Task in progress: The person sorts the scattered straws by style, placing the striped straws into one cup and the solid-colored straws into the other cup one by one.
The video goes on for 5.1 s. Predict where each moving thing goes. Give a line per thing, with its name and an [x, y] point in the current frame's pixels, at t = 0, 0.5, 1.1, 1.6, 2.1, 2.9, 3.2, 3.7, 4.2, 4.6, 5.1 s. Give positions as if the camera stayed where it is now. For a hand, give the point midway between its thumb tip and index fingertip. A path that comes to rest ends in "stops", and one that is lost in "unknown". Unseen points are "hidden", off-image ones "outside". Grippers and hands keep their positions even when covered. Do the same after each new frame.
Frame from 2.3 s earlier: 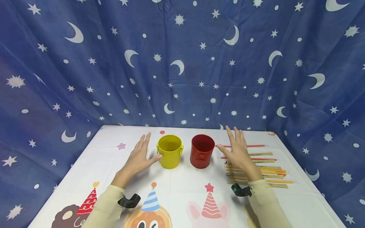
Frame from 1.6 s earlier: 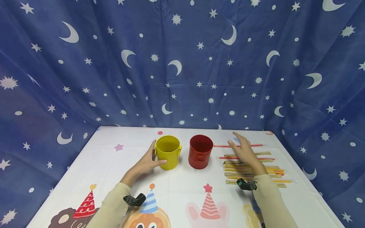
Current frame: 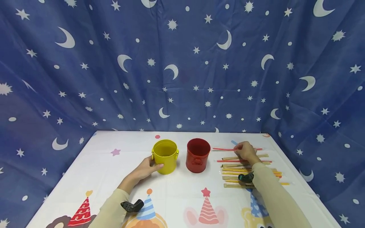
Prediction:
red wrapped straw: [236, 149] [237, 140] [231, 127] [228, 114] [218, 108] [183, 119] [176, 125] [167, 129] [160, 131] stops
right hand: [234, 150] [235, 140] [231, 128] [226, 117] [214, 112] [182, 121] [174, 128] [166, 134] [170, 133] [182, 133] [207, 141]

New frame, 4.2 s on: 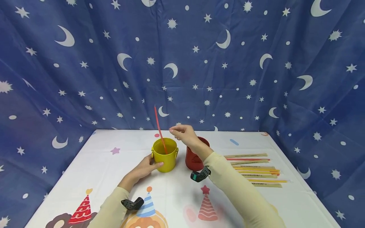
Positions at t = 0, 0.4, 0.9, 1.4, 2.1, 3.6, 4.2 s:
red wrapped straw: [244, 159] [244, 159] [244, 159] [244, 159] [244, 159] [241, 159] [239, 150]
right hand: [169, 131] [182, 131] [206, 139] [228, 136] [233, 145] [232, 160] [234, 148]

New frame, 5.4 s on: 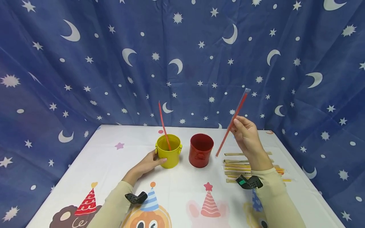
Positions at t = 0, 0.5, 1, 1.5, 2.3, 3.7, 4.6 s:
red wrapped straw: [233, 122] [203, 109] [181, 121] [170, 125] stops
right hand: [233, 120] [205, 104] [181, 115] [174, 123] [180, 122] [217, 136] [239, 146]

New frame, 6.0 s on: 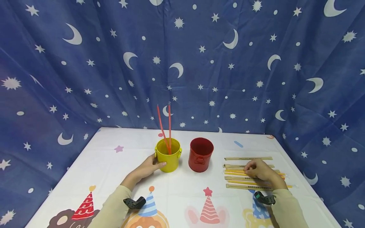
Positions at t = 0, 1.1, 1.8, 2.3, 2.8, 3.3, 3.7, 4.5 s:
yellow wrapped straw: [253, 172] [251, 169] [247, 161] [244, 155] [242, 149] [238, 138] [219, 128] [188, 123]
right hand: [243, 172] [243, 169] [240, 159] [239, 154] [240, 149] [237, 137] [221, 122] [191, 116]

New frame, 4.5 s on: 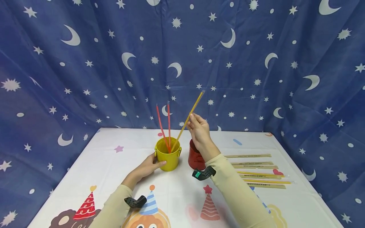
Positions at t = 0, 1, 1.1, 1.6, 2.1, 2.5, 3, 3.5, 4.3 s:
yellow wrapped straw: [186, 122] [173, 129] stops
right hand: [190, 115] [178, 127] [178, 126] [180, 125] [193, 133] [208, 139] [221, 144] [229, 152] [242, 171]

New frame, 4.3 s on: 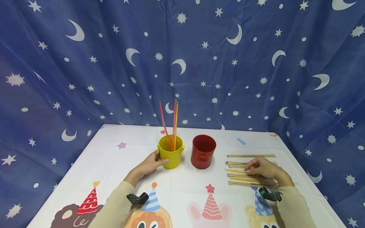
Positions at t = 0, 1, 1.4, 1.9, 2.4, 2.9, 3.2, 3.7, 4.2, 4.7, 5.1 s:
yellow wrapped straw: [255, 173] [254, 172] [253, 170] [249, 163] [244, 157] [250, 144] [249, 144] [243, 129] [211, 113] [188, 117] [181, 126]
right hand: [245, 171] [246, 172] [248, 170] [245, 163] [241, 157] [246, 143] [247, 141] [240, 125] [211, 108] [189, 111] [181, 123]

